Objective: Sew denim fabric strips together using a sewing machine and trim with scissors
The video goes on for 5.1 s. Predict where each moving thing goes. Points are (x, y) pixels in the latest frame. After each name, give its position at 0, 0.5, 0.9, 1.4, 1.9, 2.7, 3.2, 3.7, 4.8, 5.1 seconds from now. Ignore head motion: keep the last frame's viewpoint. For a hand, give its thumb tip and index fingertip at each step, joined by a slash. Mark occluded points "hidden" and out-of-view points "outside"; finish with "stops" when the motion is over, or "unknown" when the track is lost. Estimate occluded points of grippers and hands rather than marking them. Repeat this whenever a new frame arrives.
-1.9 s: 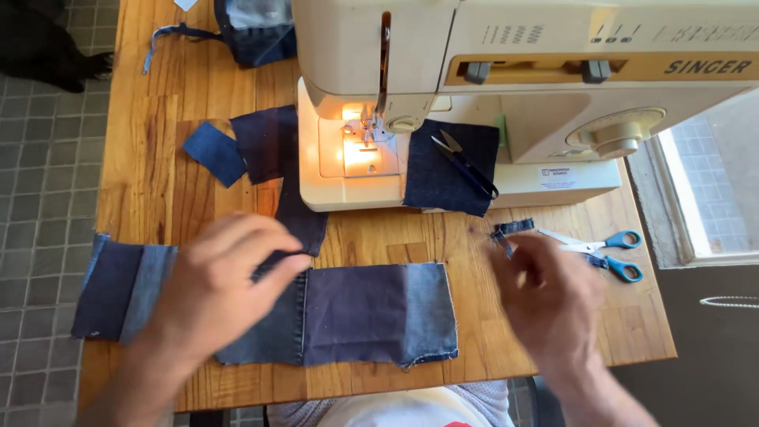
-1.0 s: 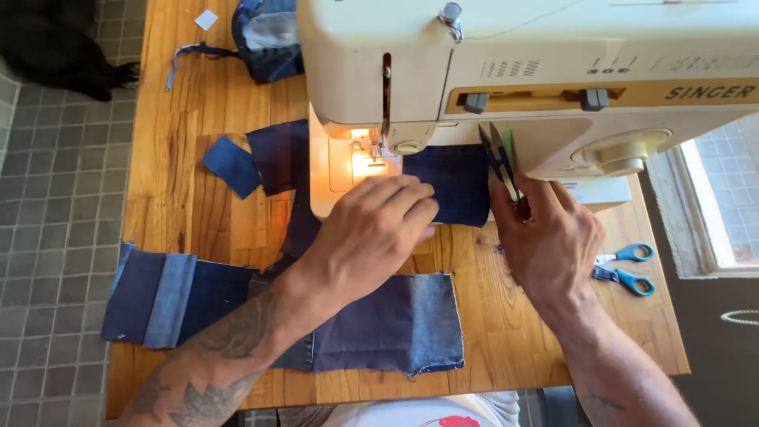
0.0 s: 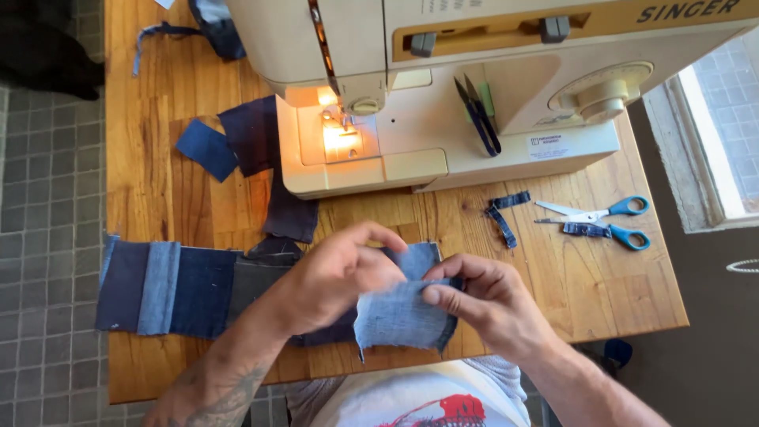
denim square patch: (403, 318) (415, 316) (407, 316) (410, 327) (407, 318) (413, 312) (417, 312) (417, 311) (412, 302) (406, 295)
left hand: (391, 280)/(404, 260) (419, 284)/(412, 278) (425, 276)/(420, 278) (418, 293)/(407, 294) (425, 274)/(418, 278) (434, 259)/(424, 261) (436, 255)/(424, 258) (439, 257)/(425, 257) (447, 253)/(438, 247) (438, 246)/(431, 240)
right hand: (429, 295)/(427, 287) (442, 286)/(442, 257) (439, 286)/(444, 272) (436, 299)/(435, 279) (433, 307)/(445, 289) (441, 317)/(455, 309) (442, 316)/(453, 322) (441, 315)/(456, 325) (444, 313)/(466, 295) (445, 304)/(447, 298)

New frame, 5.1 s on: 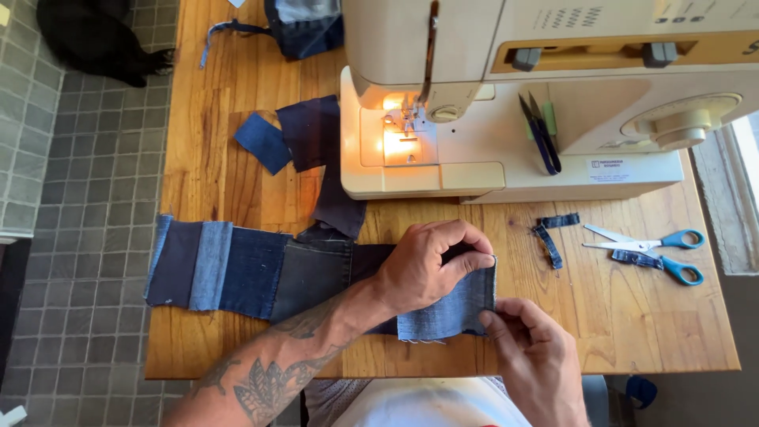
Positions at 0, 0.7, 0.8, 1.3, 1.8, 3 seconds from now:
denim square patch: (447, 304) (386, 207) (384, 202) (375, 199) (400, 192) (405, 178)
patchwork denim strip: (311, 279) (274, 243) (273, 238) (267, 231) (282, 226) (287, 233)
left hand: (494, 259)/(486, 251) (408, 148)/(401, 146) (406, 144)/(395, 140) (409, 139)/(386, 127) (400, 154)/(396, 146) (407, 182)/(405, 146)
right hand: (487, 317)/(488, 312) (415, 215)/(415, 174) (411, 208)/(405, 169) (413, 212)/(408, 165) (406, 214)/(412, 164) (432, 196)/(445, 176)

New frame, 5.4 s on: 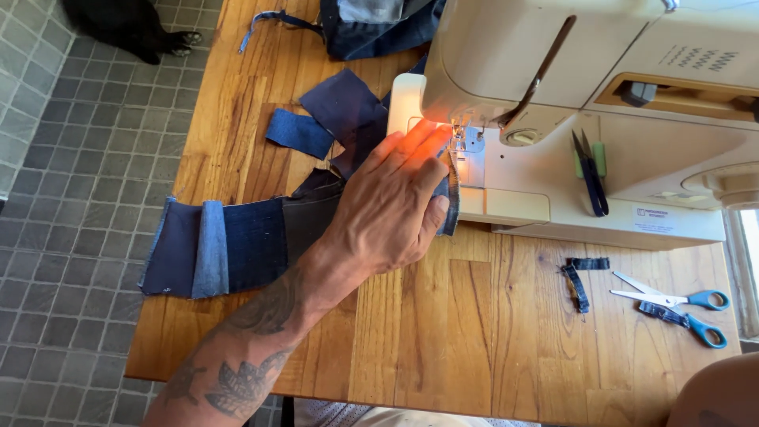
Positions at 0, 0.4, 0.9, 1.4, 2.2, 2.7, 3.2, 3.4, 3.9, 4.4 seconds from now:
denim square patch: (444, 192) (449, 192) (487, 228) (491, 316) (459, 286) stops
patchwork denim strip: (308, 228) (313, 230) (321, 237) (322, 270) (342, 298) stops
dark blue thread snips: (591, 174) (591, 174) (591, 174) (591, 174) (591, 174) (591, 174) (591, 174) (591, 174) (506, 182) hidden
left hand: (441, 198)/(441, 169) (449, 200)/(435, 178) (489, 240)/(487, 220) (515, 307)/(497, 271) (424, 171)/(433, 152) (420, 170)/(456, 150) (427, 170)/(440, 143) (426, 174)/(435, 143) (427, 175)/(439, 141) (429, 157)/(431, 133)
right hand: (692, 289)/(669, 269) (536, 215)/(535, 199) (497, 145)/(557, 181) (489, 137)/(489, 142) unknown

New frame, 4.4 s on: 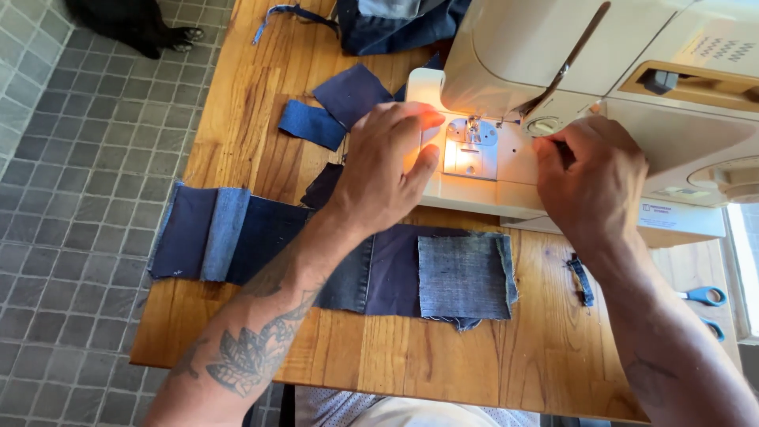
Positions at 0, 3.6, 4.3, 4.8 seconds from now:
left hand: (439, 145)/(440, 123) (436, 97)/(439, 82) (444, 120)/(440, 108) (436, 122)/(428, 105)

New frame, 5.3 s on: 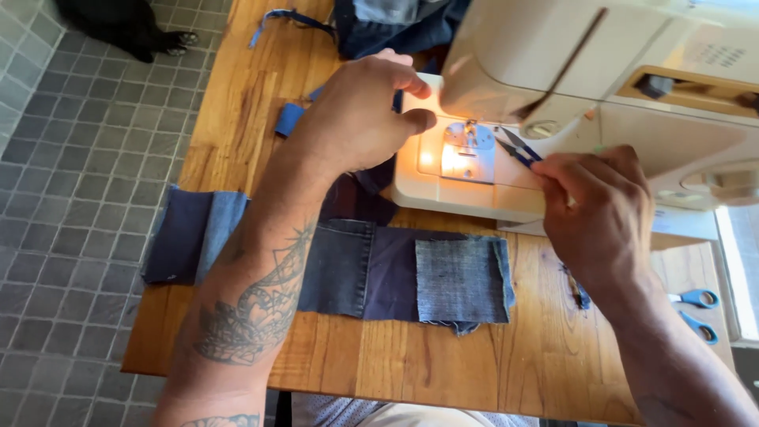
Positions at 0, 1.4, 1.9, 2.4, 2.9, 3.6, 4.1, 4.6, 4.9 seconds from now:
dark blue thread snips: (525, 154) hidden (602, 230) (543, 296) (554, 302) (547, 306) stops
metal bobbin cover plate: (467, 165) (467, 165) (467, 165) (467, 165) (465, 182) (469, 181) (469, 190) (461, 189) (461, 189)
left hand: (434, 117)/(423, 96) (436, 120)/(472, 81) (435, 133)/(442, 124) (433, 172)/(438, 165) (463, 203)/(463, 166) (452, 201)/(465, 191) (457, 198)/(460, 186) (481, 189)/(451, 142) (465, 188)/(451, 144)
right hand: (548, 170)/(541, 167) (603, 136)/(598, 139) (608, 259)/(607, 242) (561, 326)/(557, 312) (554, 296)/(556, 290) (488, 197)/(487, 179) (488, 210)/(487, 194) (492, 177)/(500, 218) (486, 175)/(492, 210)

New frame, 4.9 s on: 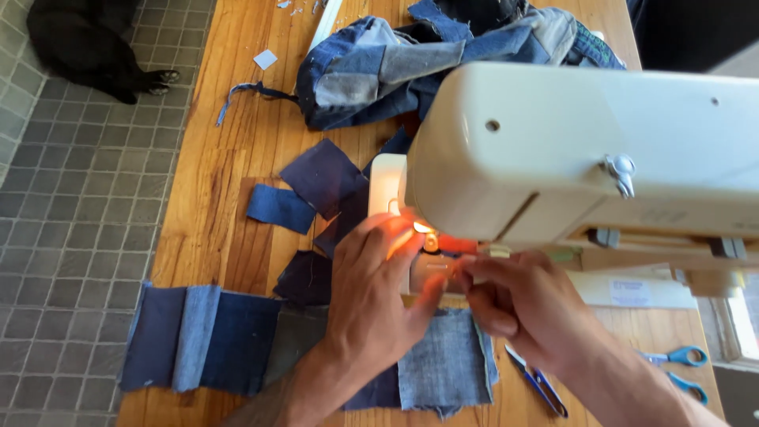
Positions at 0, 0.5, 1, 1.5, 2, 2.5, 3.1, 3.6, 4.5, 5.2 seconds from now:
small bobbin: (431, 242) (426, 245) (422, 249) (417, 252) (503, 369) (609, 408) outside outside hidden hidden
left hand: (442, 278)/(424, 238) (434, 248)/(418, 240) (426, 245)/(414, 236) (419, 254)/(417, 252) (487, 362)/(484, 356) (605, 256)/(625, 186) (620, 176)/(609, 139) (604, 180)/(602, 175) (457, 413)/(462, 339) outside/(543, 351)
right hand: (462, 261)/(470, 300) (454, 249)/(451, 293) (452, 250)/(449, 284) (509, 287)/(487, 276) (507, 373)/(504, 360) (590, 402)/(614, 414) outside outside outside outside

